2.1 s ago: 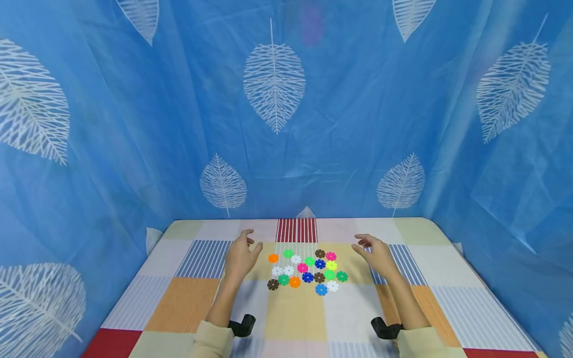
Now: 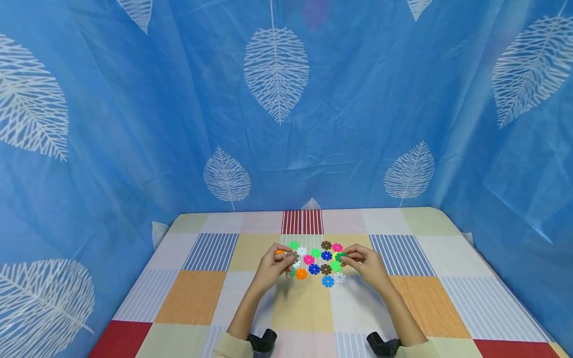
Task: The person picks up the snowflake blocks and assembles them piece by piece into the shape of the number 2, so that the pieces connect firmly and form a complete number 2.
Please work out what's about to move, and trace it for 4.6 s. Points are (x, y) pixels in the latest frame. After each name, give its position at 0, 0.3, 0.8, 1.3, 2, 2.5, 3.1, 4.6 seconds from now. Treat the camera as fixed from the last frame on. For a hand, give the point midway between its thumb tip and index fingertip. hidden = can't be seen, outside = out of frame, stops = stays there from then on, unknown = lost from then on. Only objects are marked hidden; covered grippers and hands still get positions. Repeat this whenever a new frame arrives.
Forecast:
brown snowflake block: (292, 257) (305, 258) (307, 260) (307, 260) (306, 261) (307, 257) hidden hidden
dark green snowflake block: (340, 257) (321, 258) (316, 259) (316, 261) (315, 262) (315, 260) hidden (310, 266)
white snowflake block: (339, 278) (339, 278) (339, 278) (339, 278) (339, 278) (339, 278) (339, 278) (322, 265)
left hand: (294, 255) (305, 255) (307, 256) (310, 257) (309, 259) (308, 258) (310, 264) (309, 267)
right hand: (344, 259) (327, 259) (323, 264) (324, 266) (321, 267) (322, 263) (333, 262) (324, 264)

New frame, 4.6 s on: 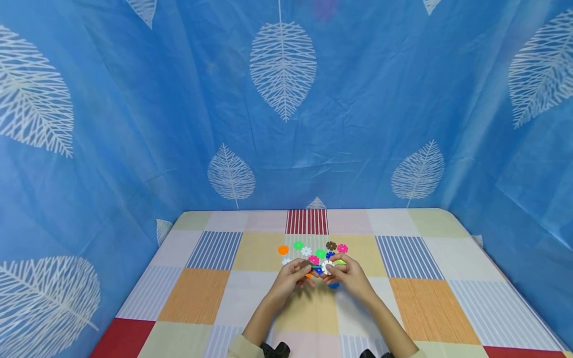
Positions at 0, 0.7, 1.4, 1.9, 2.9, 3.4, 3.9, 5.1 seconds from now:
dark green snowflake block: (315, 267) (316, 269) (317, 270) (312, 281) (310, 281) (308, 281) stops
white snowflake block: (327, 266) (325, 270) (324, 265) (317, 270) (314, 273) (314, 274) (315, 276) (310, 276)
light blue snowflake block: (333, 284) (333, 284) (333, 284) (333, 284) (327, 271) (325, 272) (324, 274) hidden
right hand: (329, 265) (327, 271) (328, 264) (324, 269) (330, 274) (328, 274) (328, 278) (333, 271)

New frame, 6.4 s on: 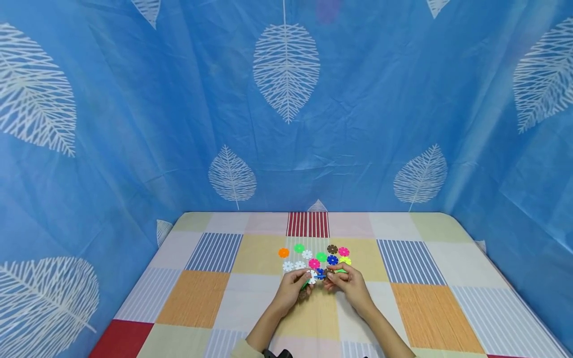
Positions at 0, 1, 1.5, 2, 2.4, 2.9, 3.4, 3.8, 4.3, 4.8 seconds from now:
dark green snowflake block: (305, 285) (297, 296) (298, 297) (298, 297) (298, 299) (297, 301) (298, 301) (291, 299) stops
white snowflake block: (312, 277) (301, 287) (302, 288) (301, 288) (302, 290) (302, 291) (302, 291) (290, 287) stops
light blue snowflake block: hidden (305, 280) (307, 281) (307, 280) (308, 282) (308, 284) (308, 284) (294, 279) stops
brown snowflake block: (326, 272) (313, 273) (314, 274) (315, 274) (315, 276) (315, 278) (315, 278) (300, 272) (299, 273) (298, 277)
dark blue snowflake block: (321, 274) (323, 282) (326, 276) (325, 276) (325, 278) (323, 280) (322, 279) (308, 269) (305, 269) (308, 273)
orange snowflake block: hidden (308, 279) (308, 279) (308, 279) (308, 279) (308, 279) (308, 279) (308, 279) (314, 279) (321, 273)
left hand: (315, 276) (312, 274) (312, 277) (312, 277) (314, 279) (315, 280) (314, 279) (299, 271) (305, 268) (305, 271)
right hand: (330, 273) (326, 284) (330, 278) (330, 280) (329, 282) (328, 283) (326, 282) (318, 279) (313, 280) (323, 270)

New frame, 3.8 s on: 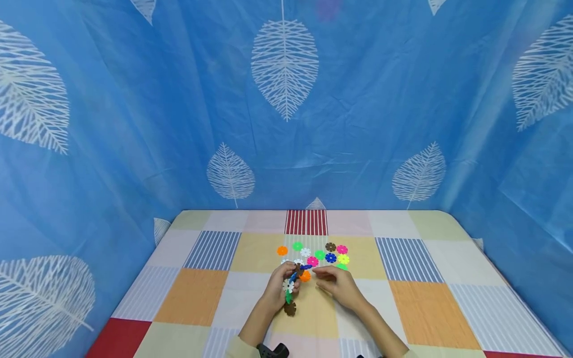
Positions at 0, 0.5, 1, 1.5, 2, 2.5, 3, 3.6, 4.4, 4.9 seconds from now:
brown snowflake block: (290, 309) (293, 308) (292, 309) (292, 310) (291, 311) (302, 304) (311, 308) (311, 310) (307, 319) (300, 324)
dark green snowflake block: (289, 297) (291, 298) (290, 299) (291, 300) (290, 301) (295, 297) (303, 303) (303, 305) (300, 311) (294, 315)
white snowflake block: (288, 285) (290, 288) (290, 288) (292, 289) (291, 290) (289, 288) (295, 297) (295, 298) (293, 302) (288, 305)
light blue snowflake block: (293, 277) (291, 279) (292, 280) (291, 279) (290, 278) (289, 277) (293, 287) (292, 287) (293, 291) hidden
dark blue snowflake block: (306, 267) (303, 267) (306, 271) (309, 272) (307, 275) (295, 265) (296, 268) (296, 272) (300, 276) (299, 279)
orange snowflake block: (305, 275) (312, 278) (320, 271) (318, 273) (316, 276) (301, 257) (299, 259) (302, 263) (308, 270) (306, 274)
light green snowflake block: (342, 267) (342, 267) hidden hidden hidden hidden (338, 269) (337, 269) (318, 270) (316, 275)
left hand: (298, 269) (303, 267) (304, 269) (309, 273) (309, 272) (297, 262) (299, 262) (302, 267) (307, 272) (306, 276)
right hand: (317, 277) (312, 278) (322, 269) (321, 271) (319, 273) (324, 261) (334, 264) (337, 269) (320, 274) (318, 280)

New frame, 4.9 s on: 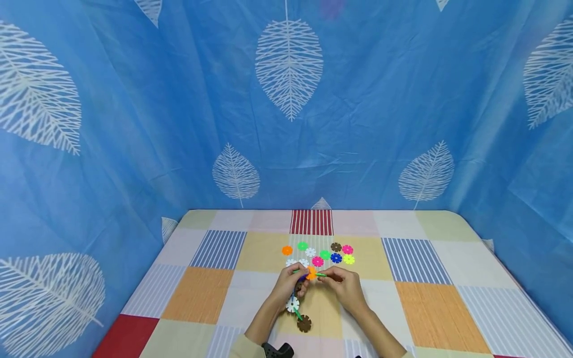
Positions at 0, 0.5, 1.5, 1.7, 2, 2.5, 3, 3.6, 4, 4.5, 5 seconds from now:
yellow snowflake block: (349, 260) (349, 260) (341, 266) (330, 265) (325, 269) (326, 269) (324, 271) (322, 273) (322, 273) (323, 268) (322, 267)
right hand: (322, 279) (324, 273) (341, 267) (332, 264) (328, 266) (330, 269) (328, 270) (326, 272) (326, 271) (335, 260) (338, 265)

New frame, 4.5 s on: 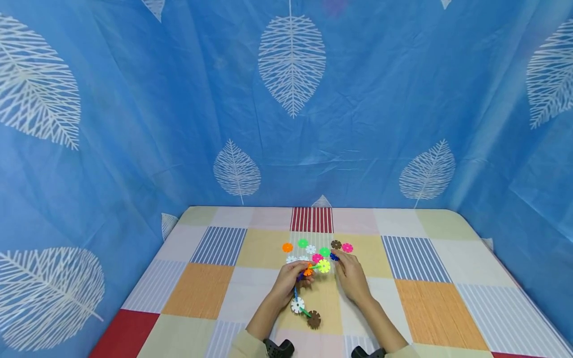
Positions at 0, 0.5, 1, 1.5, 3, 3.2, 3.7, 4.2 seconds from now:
brown snowflake block: (313, 319) (314, 319) (314, 319) (324, 318) (330, 321) stops
dark green snowflake block: (305, 312) (306, 312) (306, 312) (314, 315) (321, 320) stops
white snowflake block: (297, 305) (298, 305) (297, 305) (305, 312) (310, 320) stops
light blue snowflake block: (296, 293) (295, 294) (296, 293) (299, 301) (302, 312) stops
brown snowflake block: hidden hidden hidden (295, 293) (295, 304) stops
dark blue snowflake block: (301, 276) (301, 276) (299, 275) hidden (297, 294) stops
orange snowflake block: (308, 271) (308, 270) (306, 269) (301, 274) (301, 284) stops
light green snowflake block: (315, 266) (315, 266) (314, 266) hidden (305, 277) (304, 275) (305, 276) hidden
yellow snowflake block: (323, 266) (323, 265) (323, 265) (314, 262) (312, 271) stops
dark blue snowflake block: (334, 257) (336, 262) (336, 264) (332, 259) (321, 271) stops
right hand: (336, 258) (338, 263) (337, 263) (334, 260) (322, 274) (330, 261) (321, 258) (320, 264)

